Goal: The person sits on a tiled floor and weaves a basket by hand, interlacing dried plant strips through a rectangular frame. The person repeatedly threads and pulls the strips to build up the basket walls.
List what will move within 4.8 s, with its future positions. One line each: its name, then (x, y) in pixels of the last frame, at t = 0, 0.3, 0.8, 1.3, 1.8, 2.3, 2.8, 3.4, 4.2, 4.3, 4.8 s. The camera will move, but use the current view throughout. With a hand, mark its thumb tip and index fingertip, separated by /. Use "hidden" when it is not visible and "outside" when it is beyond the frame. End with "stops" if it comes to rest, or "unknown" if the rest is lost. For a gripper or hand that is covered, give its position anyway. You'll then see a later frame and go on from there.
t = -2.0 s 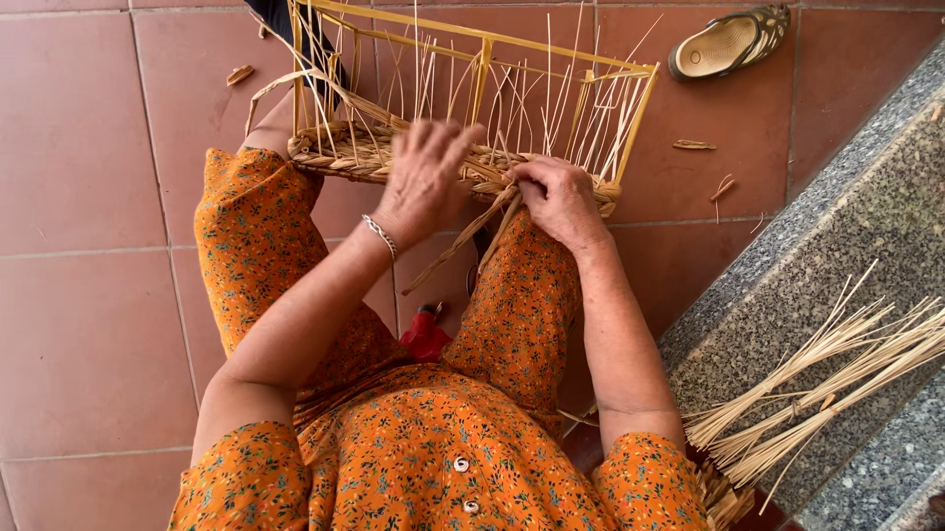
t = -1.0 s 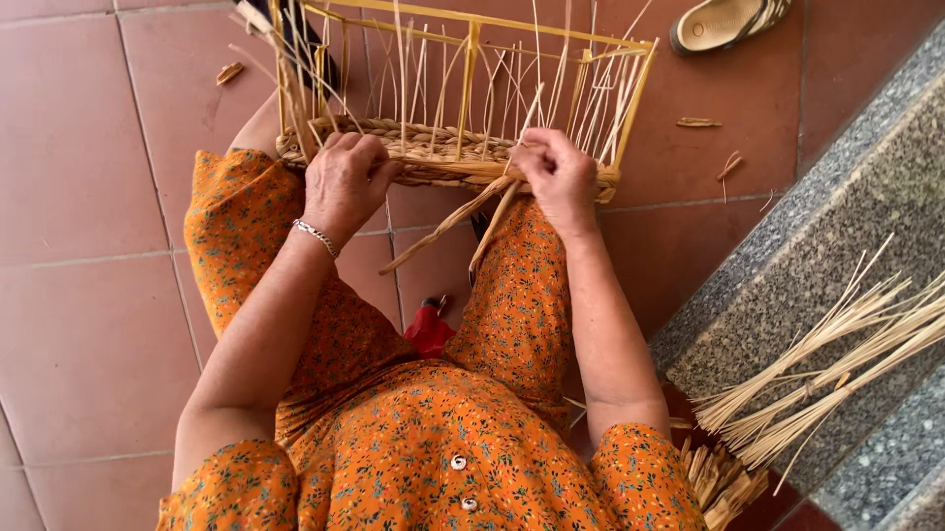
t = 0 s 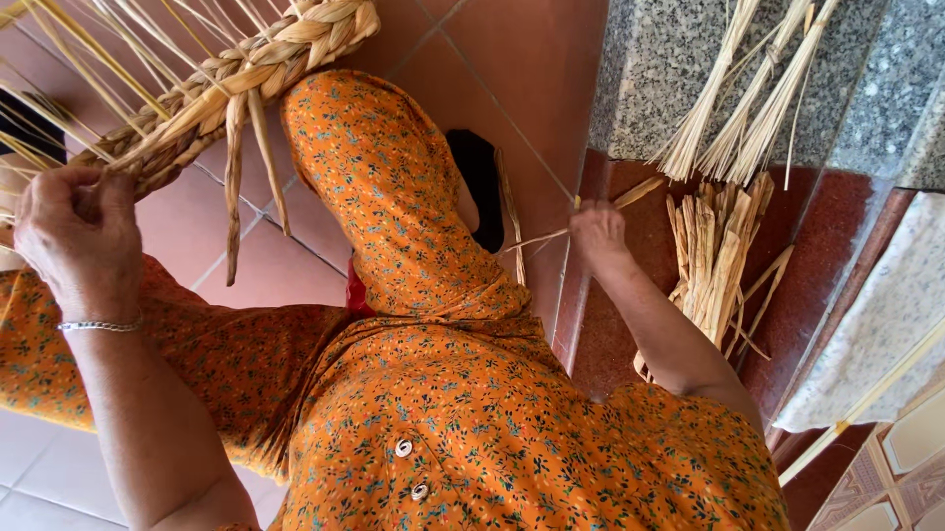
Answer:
woven basket with yellow rectangular frame: (170, 66) (106, 56) (28, 9) outside outside outside outside outside outside outside outside
long dried plant strip: (579, 227) (490, 147) outside outside (20, 134) (47, 120) (10, 119) (65, 155) (93, 193) (92, 197) (62, 196)
left hand: (114, 193)/(93, 189) (269, 155)/(252, 131) outside outside (217, 20)/(186, 10) (252, 115)/(246, 42) (129, 16)/outside outside (182, 63)/(171, 71) (182, 54)/(171, 66) (141, 92)/(121, 69)
right hand: (592, 233)/(580, 220) (488, 192)/(474, 177) (275, 69)/(241, 57) outside (253, 40)/(251, 33) outside (211, 28)/(189, 13) outside (175, 24)/(194, 21) (166, 13)/(196, 16) outside

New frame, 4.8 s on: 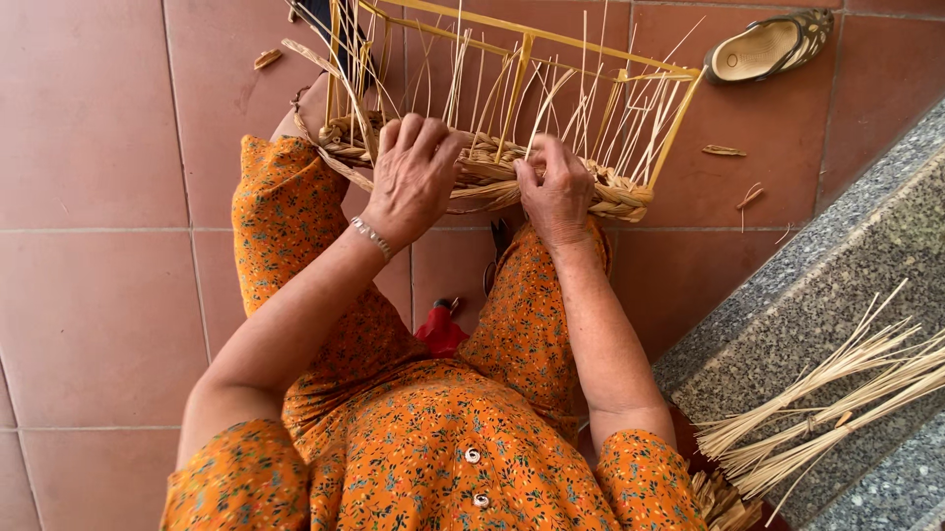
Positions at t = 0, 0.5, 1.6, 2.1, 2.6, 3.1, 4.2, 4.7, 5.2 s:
woven basket with yellow rectangular frame: (499, 118) (499, 115) (497, 114) (493, 112) (494, 119) (495, 122) (494, 108) (535, 119) (542, 119)
long dried plant strip: (376, 184) (387, 156) (445, 26) (502, 86) (471, 102) (451, 123) (290, 136) (360, 178) (376, 188)
left hand: (456, 166)/(462, 151) (443, 168)/(424, 171) (511, 117)/(498, 81) (453, 130)/(454, 135) (421, 102)/(426, 123) (402, 112)/(410, 128) (270, 83)/(298, 78) (356, 152)/(369, 148) (411, 193)/(386, 188)
right hand: (518, 143)/(529, 134) (512, 171)/(505, 154) (485, 150)/(482, 148) (472, 122)/(495, 120) (483, 127)/(500, 110) (611, 173)/(639, 159) (622, 166)/(652, 151) (669, 154)/(693, 134) (543, 191)/(520, 172)

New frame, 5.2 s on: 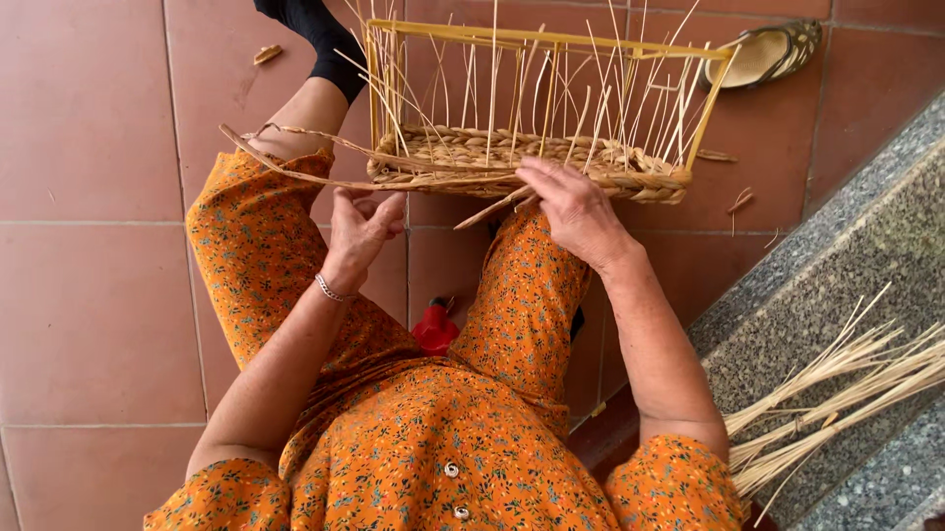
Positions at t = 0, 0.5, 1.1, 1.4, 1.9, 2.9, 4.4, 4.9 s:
woven basket with yellow rectangular frame: (539, 118) (538, 115) (538, 113) (534, 118) (537, 123) (459, 170) (493, 169) (527, 134)
long dried plant strip: (369, 186) (362, 190) (357, 213) (439, 254) (429, 276) (411, 278) stops
long tapered dried plant strip: hidden hidden hidden hidden hidden hidden (613, 509) (556, 300)
thick twisted dried plant strip: hidden hidden hidden hidden hidden hidden (600, 512) (590, 420)
left hand: (405, 189)/(379, 184) (441, 199)/(438, 189) (515, 133)/(515, 129) (515, 183)/(518, 179) (485, 184)/(470, 169) (416, 203)/(400, 206) (463, 256)/(465, 235) (470, 221)/(491, 218)
right hand: (538, 191)/(516, 172) (518, 155)/(522, 159) (519, 168)/(514, 146) (513, 161)/(514, 158) (497, 174)/(502, 174) (628, 352)/(626, 349) (626, 467)/(629, 463) (594, 377)/(601, 364)

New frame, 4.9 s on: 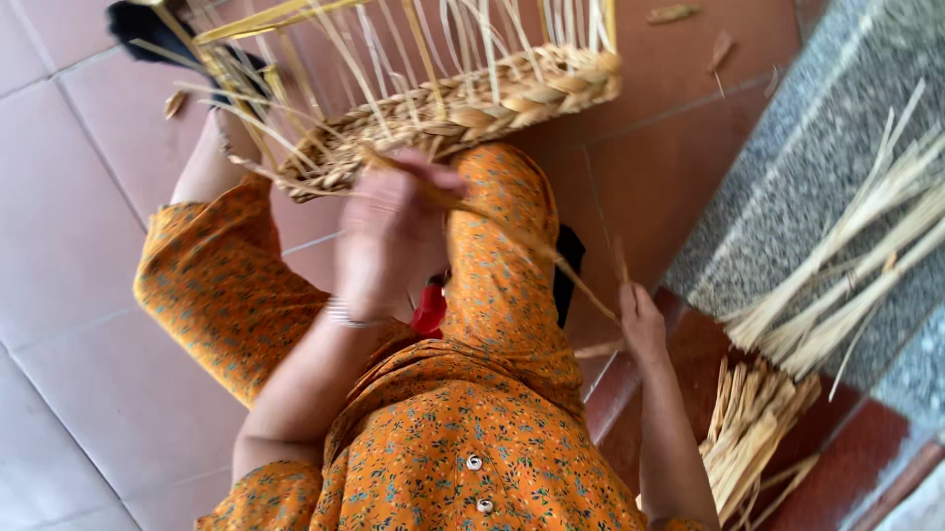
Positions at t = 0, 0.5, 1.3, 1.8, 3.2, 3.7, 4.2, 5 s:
woven basket with yellow rectangular frame: (428, 81) (428, 81) (431, 31) (432, 31) (434, 32) (427, 28) (427, 32) (436, 33)
long tapered dried plant strip: (509, 229) (104, 300) (319, 180) (303, 163) (281, 122) (279, 109) (271, 162) (338, 222)
thick twisted dried plant strip: (623, 332) (567, 300) (567, 300) (567, 300) (567, 300) (567, 300) (567, 300) hidden
left hand: (386, 182)/(411, 170) outside (420, 102)/(408, 98) (436, 106)/(425, 96) (386, 183)/(401, 145) (388, 63)/(386, 63) (408, 165)/(399, 126) (385, 164)/(392, 168)
right hand: (616, 288)/(623, 272) (542, 176)/(540, 167) (444, 123)/(452, 121) (429, 85)/(429, 80) (423, 104)/(417, 97) (417, 96)/(411, 90) (409, 112)/(410, 108) (391, 93)/(415, 102)

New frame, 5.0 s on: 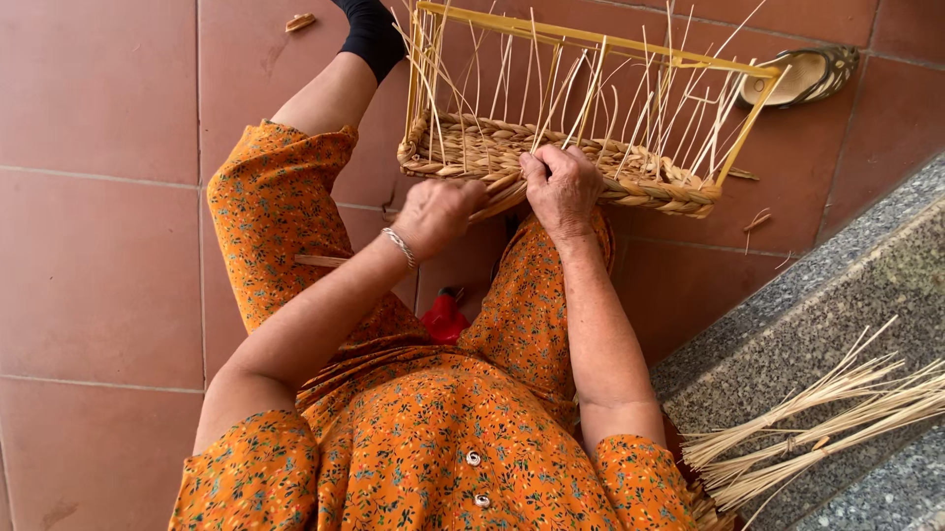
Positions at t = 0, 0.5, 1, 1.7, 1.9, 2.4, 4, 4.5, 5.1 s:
woven basket with yellow rectangular frame: (576, 118) (579, 117) (573, 105) (586, 100) (575, 102) (572, 107) hidden hidden (568, 88)
long tapered dried plant strip: (406, 221) (400, 152) (382, 145) (381, 145) (385, 138) (391, 200) hidden hidden hidden
thick twisted dried plant strip: hidden hidden hidden hidden hidden hidden (566, 437) (562, 436) (721, 329)
left hand: (469, 193)/(473, 198) (362, 164)/(361, 131) (450, 202)/(438, 200) (476, 149)/(482, 132) (503, 123)/(498, 120) (493, 203)/(494, 176) unknown
right hand: (516, 143)/(530, 160) (525, 133)/(522, 124) (509, 189)/(503, 158) (515, 143)/(517, 144) (512, 146)/(509, 140) (493, 153)/(490, 152) (564, 403)/(565, 399) (562, 392)/(586, 399) (704, 333)/(727, 341)

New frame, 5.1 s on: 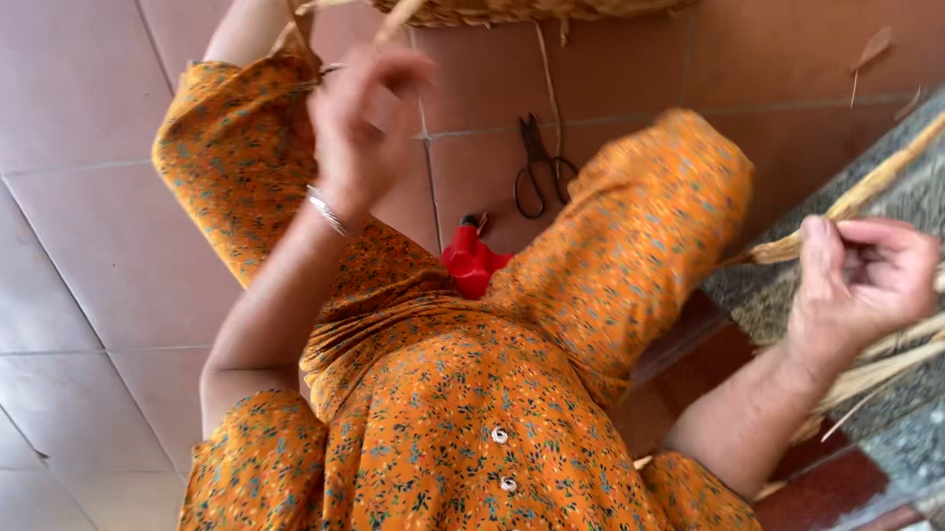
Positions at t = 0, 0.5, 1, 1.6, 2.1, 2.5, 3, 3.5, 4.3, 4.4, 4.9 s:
woven basket with yellow rectangular frame: (532, 7) (532, 7) (532, 7) outside outside outside outside outside outside outside outside
thick twisted dried plant strip: (820, 229) (492, 85) outside outside outside (406, 3) outside outside (424, 83) (423, 82) (409, 40)
left hand: (414, 86)/(415, 68) (171, 64)/(217, 54) outside outside (478, 19)/outside (449, 69)/(444, 52) outside outside (398, 5)/outside (390, 19)/(391, 2) outside
right hand: (796, 224)/(831, 230) (455, 140)/(446, 117) outside outside outside outside outside outside outside outside outside

